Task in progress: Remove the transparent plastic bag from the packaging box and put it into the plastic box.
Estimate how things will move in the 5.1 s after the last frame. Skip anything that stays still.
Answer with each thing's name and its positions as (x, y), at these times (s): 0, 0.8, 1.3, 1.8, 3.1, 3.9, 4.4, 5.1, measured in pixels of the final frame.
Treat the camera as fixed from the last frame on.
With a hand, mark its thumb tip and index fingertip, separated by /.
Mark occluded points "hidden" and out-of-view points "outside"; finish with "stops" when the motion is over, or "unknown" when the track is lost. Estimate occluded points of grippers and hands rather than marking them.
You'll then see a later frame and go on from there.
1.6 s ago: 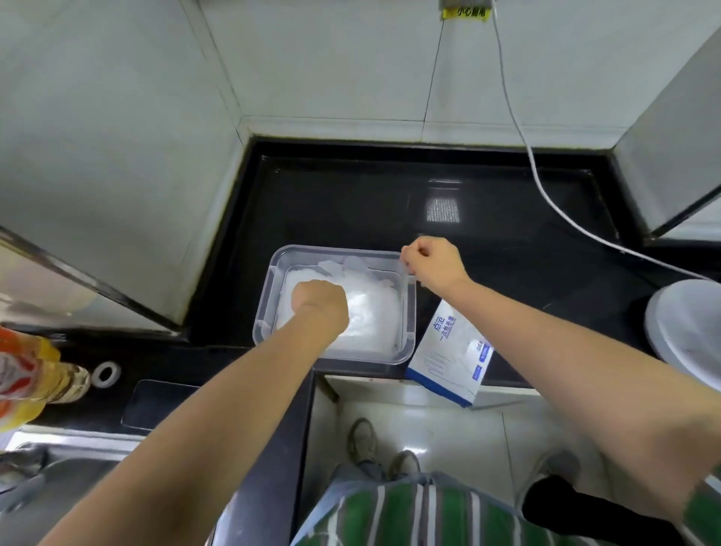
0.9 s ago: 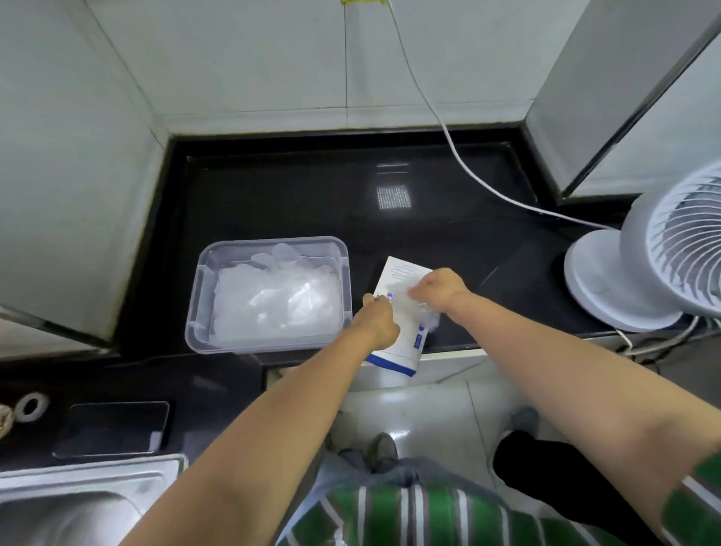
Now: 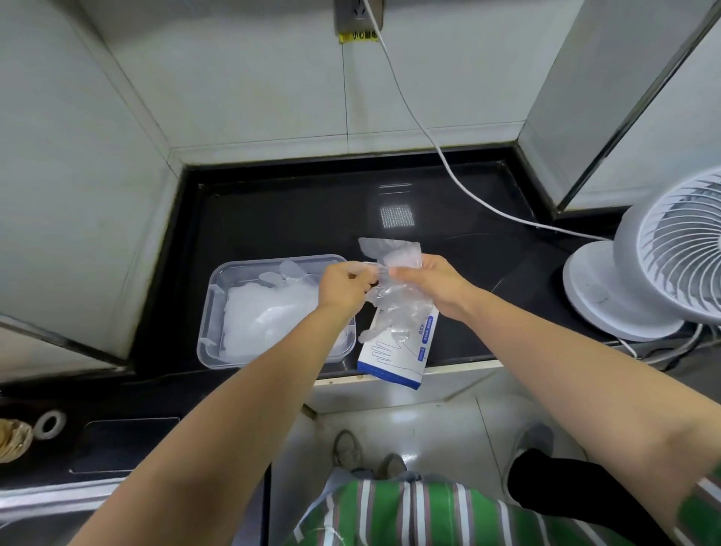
transparent plastic glove: (393, 288) (297, 279) (294, 302) (296, 305) (298, 317) hidden hidden hidden
left hand: (368, 272)/(378, 273) (253, 273)/(268, 284) (270, 282)/(271, 296) (263, 302)/(272, 299) (296, 329)/(281, 311) (372, 285)/(378, 287) (393, 335)/(393, 322) (390, 341)/(393, 320)
right hand: (389, 274)/(387, 269) (322, 281)/(323, 277) (313, 274)/(313, 278) (326, 272)/(325, 269) (317, 342)/(314, 299) (394, 327)/(406, 308) (406, 317)/(408, 314) (405, 315)/(407, 318)

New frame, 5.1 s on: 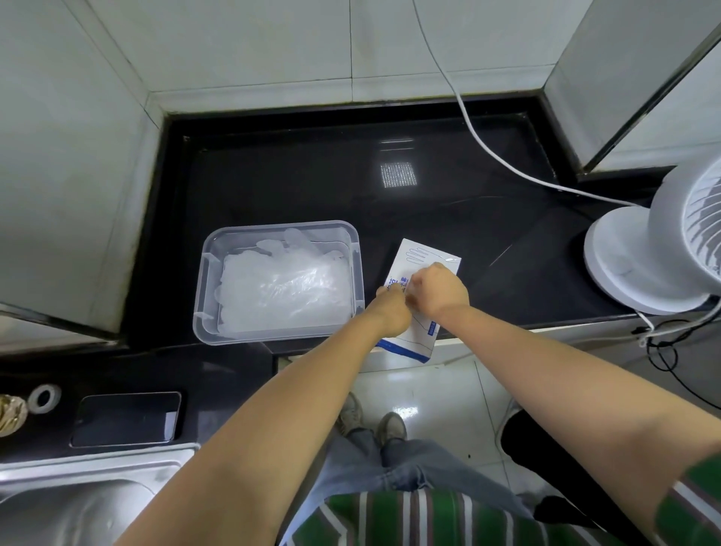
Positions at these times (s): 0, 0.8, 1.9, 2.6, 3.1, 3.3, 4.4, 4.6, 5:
transparent plastic glove: hidden (416, 292) (427, 250) (362, 258) (312, 259) (296, 264) (288, 277) (289, 281) (295, 285)
left hand: (399, 314)/(402, 292) (398, 314)/(400, 287) (415, 278)/(413, 284) (361, 236)/(366, 236) (289, 232)/(285, 237) (267, 235)/(272, 245) (268, 274)/(254, 261) (260, 276)/(249, 248) (286, 318)/(278, 282)
right hand: (415, 286)/(417, 290) (414, 288)/(414, 296) (451, 240)/(451, 245) (377, 232)/(366, 250) (326, 227)/(319, 239) (310, 250)/(306, 246) (308, 287)/(299, 269) (306, 301)/(298, 275) (314, 289)/(314, 272)

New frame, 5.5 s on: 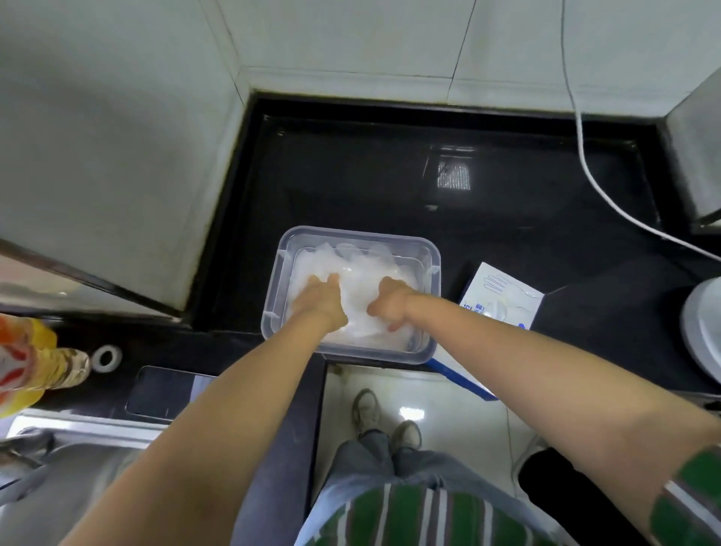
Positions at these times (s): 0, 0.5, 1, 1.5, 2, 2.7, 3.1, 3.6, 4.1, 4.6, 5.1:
transparent plastic glove: hidden hidden (487, 319) (499, 300) (537, 286) (490, 289) (411, 274) (360, 296) (360, 290) (357, 289) hidden
left hand: (340, 317)/(334, 275) (468, 284)/(466, 283) (470, 340)/(468, 312) (481, 340)/(474, 310) (489, 340)/(477, 324) (476, 259)/(481, 276) (376, 253)/(376, 275) (322, 267)/(320, 260) (341, 268)/(341, 245) (346, 319)/(332, 275) (361, 284)/(357, 284)
right hand: (372, 306)/(378, 289) (488, 298)/(489, 307) (495, 331)/(492, 333) (510, 283)/(512, 293) (596, 256)/(595, 254) (522, 272)/(493, 282) (455, 262)/(465, 270) (386, 251)/(389, 232) (369, 319)/(365, 285) (379, 337)/(380, 277) (427, 241)/(424, 254)

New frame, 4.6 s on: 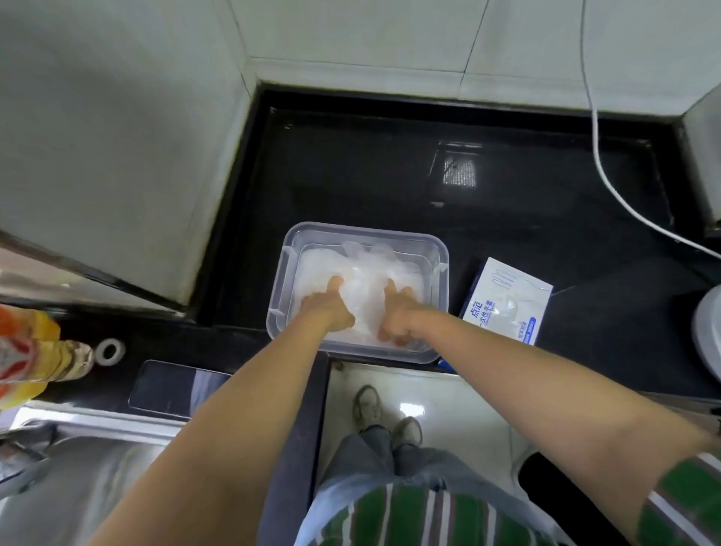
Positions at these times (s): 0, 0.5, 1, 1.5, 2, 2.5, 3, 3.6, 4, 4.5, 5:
transparent plastic glove: hidden hidden hidden (508, 317) (509, 300) (540, 278) (432, 277) (368, 276) (372, 288) (382, 287) (367, 290)
left hand: (351, 317)/(337, 272) (367, 282)/(363, 282) (502, 325)/(498, 313) (479, 350)/(483, 324) (478, 351)/(482, 317) (493, 328)/(485, 320) (418, 252)/(415, 253) (336, 268)/(343, 276) (341, 275)/(345, 281) (371, 274)/(378, 253) (358, 321)/(350, 278)
right hand: (384, 335)/(386, 275) (435, 240)/(432, 253) (506, 327)/(506, 330) (509, 318)/(505, 317) (498, 289)/(514, 291) (543, 286)/(533, 277) (451, 271)/(454, 251) (394, 272)/(415, 262) (416, 252)/(414, 247) (372, 324)/(366, 299) (387, 321)/(385, 302)

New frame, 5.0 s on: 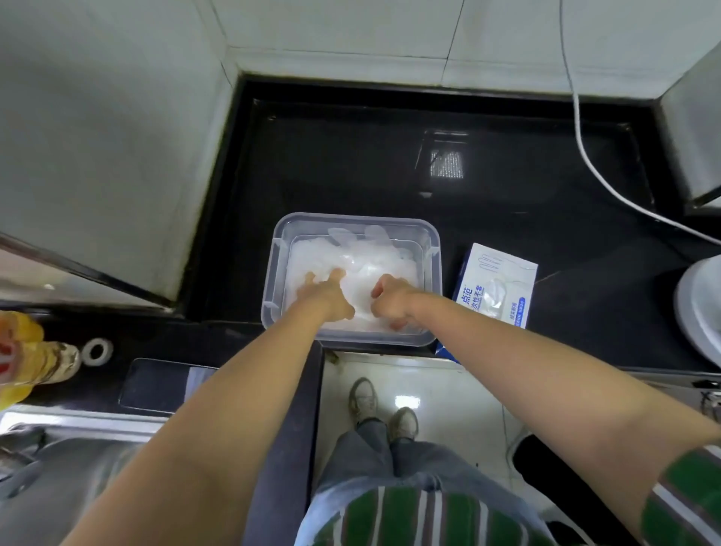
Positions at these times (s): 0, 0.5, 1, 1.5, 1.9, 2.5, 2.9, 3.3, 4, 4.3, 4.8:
transparent plastic glove: hidden hidden hidden (491, 302) (499, 294) (528, 283) (506, 278) (509, 292) (495, 285) (477, 285) (436, 297)
left hand: (350, 310)/(341, 268) (349, 275)/(343, 278) (496, 302)/(491, 287) (471, 327)/(469, 299) (476, 327)/(468, 300) (490, 338)/(474, 304) (530, 327)/(495, 280) (487, 273)/(482, 274) (480, 241)/(489, 258) (462, 233)/(461, 241) (413, 231)/(412, 250)
right hand: (379, 309)/(376, 291) (377, 266)/(367, 259) (492, 305)/(501, 301) (500, 312)/(492, 315) (517, 274)/(512, 278) (575, 251)/(570, 258) (525, 288)/(540, 290) (525, 309)/(521, 276) (515, 308)/(515, 302) (513, 315)/(508, 314) (499, 307)/(490, 297)

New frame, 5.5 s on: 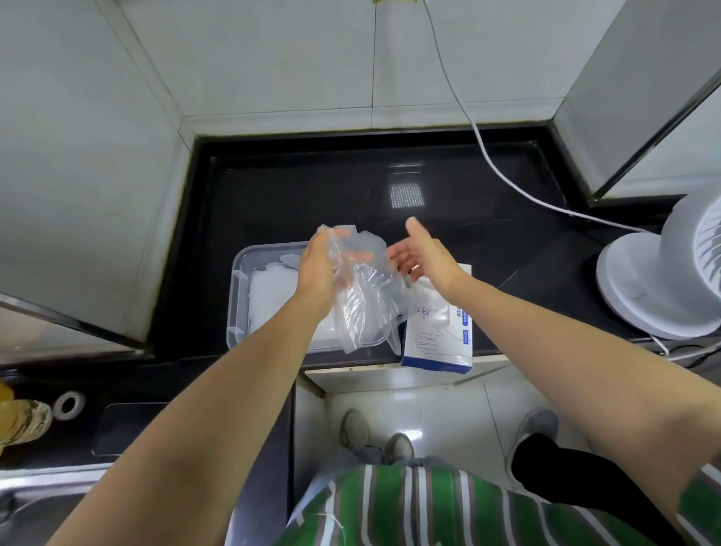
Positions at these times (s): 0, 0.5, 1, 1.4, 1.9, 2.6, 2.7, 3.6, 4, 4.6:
transparent plastic glove: (363, 287) (332, 274) (314, 286) (313, 294) (317, 299) hidden hidden hidden hidden hidden
transparent plastic glove: (424, 304) (424, 304) (424, 304) (424, 304) (424, 304) (400, 282) (400, 285) (357, 251) (328, 284) (318, 280)
left hand: (325, 228)/(342, 234) (291, 273)/(295, 269) (292, 286)/(289, 285) (300, 299)/(278, 282) (319, 325)/(305, 291) (338, 294)/(332, 303) (341, 301)/(334, 288) (332, 237)/(357, 263) (325, 282)/(317, 272) (297, 263)/(283, 257)
right hand: (404, 224)/(385, 261) (363, 256)/(363, 250) (338, 274)/(333, 248) (338, 327)/(322, 297) (352, 339)/(325, 287) (398, 267)/(395, 273) (396, 278)/(395, 269) (352, 248)/(348, 217) (351, 234)/(342, 249) (363, 268)/(335, 255)

